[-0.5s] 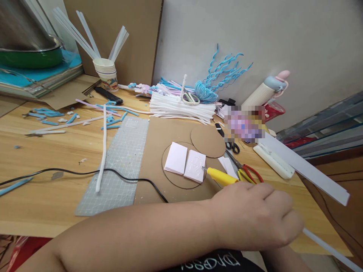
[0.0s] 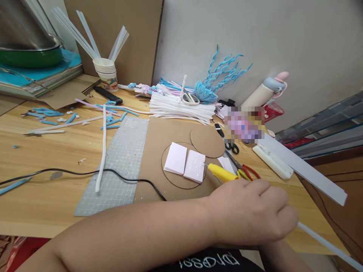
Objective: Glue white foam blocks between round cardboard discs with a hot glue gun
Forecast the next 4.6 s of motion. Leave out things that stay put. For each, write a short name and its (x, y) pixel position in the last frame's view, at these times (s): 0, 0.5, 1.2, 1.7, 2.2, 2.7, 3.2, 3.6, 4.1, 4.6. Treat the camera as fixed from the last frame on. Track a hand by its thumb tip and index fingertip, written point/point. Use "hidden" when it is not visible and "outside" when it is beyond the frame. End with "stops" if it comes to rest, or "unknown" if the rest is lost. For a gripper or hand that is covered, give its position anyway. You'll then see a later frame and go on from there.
yellow hot glue gun: hidden (234, 173) (231, 152) (221, 155) (224, 156) (225, 155) (229, 156) (232, 160) (234, 164) (235, 170)
left hand: (279, 209)/(268, 212) (238, 218)/(232, 219) (188, 207)/(187, 206) (189, 208)/(187, 206) (190, 207)/(188, 206) (191, 207)/(188, 205) (190, 206)/(188, 206) (190, 201)/(189, 200) (188, 201)/(189, 200) (186, 201)/(189, 200)

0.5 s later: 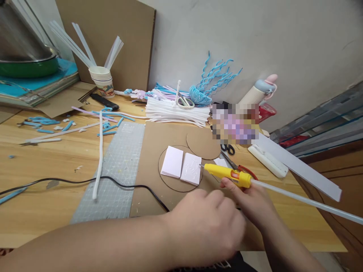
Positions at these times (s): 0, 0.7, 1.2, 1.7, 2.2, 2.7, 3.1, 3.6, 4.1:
yellow hot glue gun: (230, 175) (226, 154) (217, 157) (220, 158) (221, 157) (225, 158) (227, 162) (230, 165) (232, 171)
left hand: (233, 220)/(227, 221) (186, 211)/(185, 210) (187, 212)/(186, 210) (188, 211)/(186, 209) (189, 211)/(186, 209) (188, 209)/(186, 210) (188, 205)/(188, 204) (186, 205)/(188, 204) (184, 205)/(187, 204)
right hand: (221, 177)/(221, 182) (218, 157)/(222, 169) (211, 157)/(216, 170) (214, 160)/(216, 170) (214, 159)/(217, 169) (217, 160)/(222, 172) unknown

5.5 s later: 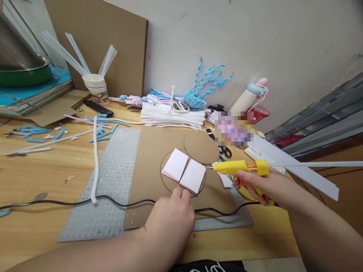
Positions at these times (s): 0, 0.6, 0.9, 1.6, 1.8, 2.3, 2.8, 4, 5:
yellow hot glue gun: (227, 175) (213, 183) (206, 179) (198, 184) (197, 184) (195, 180) (193, 183) (194, 184) (212, 167)
left hand: (181, 213)/(184, 213) (206, 205)/(206, 193) (204, 202)/(202, 207) (204, 187)/(208, 205) (204, 187)/(207, 205) (198, 186)/(205, 202) (190, 181)/(205, 202) (194, 184)/(206, 204) (224, 223)/(214, 238)

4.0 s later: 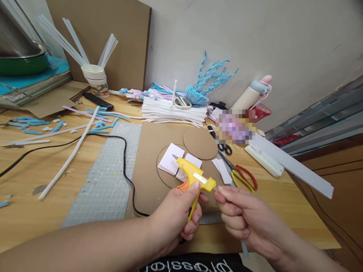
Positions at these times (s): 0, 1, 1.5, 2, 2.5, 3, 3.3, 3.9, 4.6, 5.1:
yellow hot glue gun: (196, 179) (214, 163) (217, 158) (200, 158) (191, 154) (194, 151) (193, 151) (193, 152) (195, 147) (196, 147)
left hand: (195, 179)/(207, 199) (226, 218)/(214, 232) (216, 235)/(209, 233) (176, 209)/(177, 206) (177, 206)/(178, 192) (175, 205)/(179, 191) (177, 205)/(178, 191) stops
right hand: (218, 186)/(223, 202) (214, 166)/(196, 171) (210, 159)/(202, 163) (194, 163)/(193, 172) (185, 152)/(190, 167) (185, 153)/(196, 164) (186, 153)/(193, 163) (186, 156)/(196, 165) (188, 149)/(196, 159) (188, 150)/(195, 160)

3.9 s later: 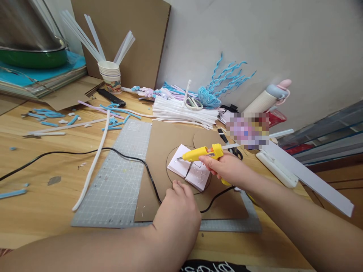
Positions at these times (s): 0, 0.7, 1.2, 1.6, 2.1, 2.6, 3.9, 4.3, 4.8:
yellow hot glue gun: (205, 154) (208, 149) (208, 150) (209, 147) (209, 147) (210, 145) (218, 149) (216, 150) (219, 148)
right hand: (198, 158)/(207, 167) (200, 151)/(207, 162) (200, 151)/(206, 163) (201, 149)/(211, 162) (202, 149)/(208, 161) (202, 147)/(210, 158) (211, 151)/(213, 162) (208, 153)/(215, 163) (212, 151)/(213, 162)

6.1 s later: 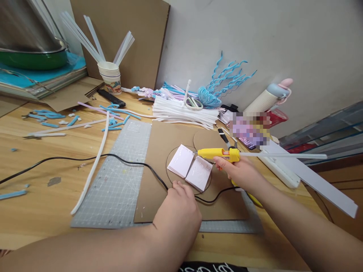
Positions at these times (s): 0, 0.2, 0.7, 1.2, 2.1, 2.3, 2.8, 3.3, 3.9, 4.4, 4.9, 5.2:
yellow hot glue gun: (221, 155) (221, 156) (220, 162) (218, 164) (218, 166) (234, 155) (227, 166) (209, 165) (208, 165) (214, 169) stops
left hand: (187, 205)/(186, 191) (186, 205)/(186, 191) (186, 204)/(186, 191) (186, 203)/(185, 191) (188, 204)/(187, 190) (188, 205)/(187, 190) (203, 241)/(194, 229) (192, 217)/(187, 200) (193, 226)/(191, 202) stops
right hand: (214, 157)/(213, 164) (213, 158)/(211, 162) (212, 166)/(207, 165) (209, 168)/(210, 168) (212, 167)/(213, 180) (223, 155)/(216, 161) (216, 171)/(219, 183) (202, 170)/(208, 183) (200, 168)/(201, 172) (204, 174)/(204, 175) (203, 175)/(203, 174) (207, 175)/(205, 175)

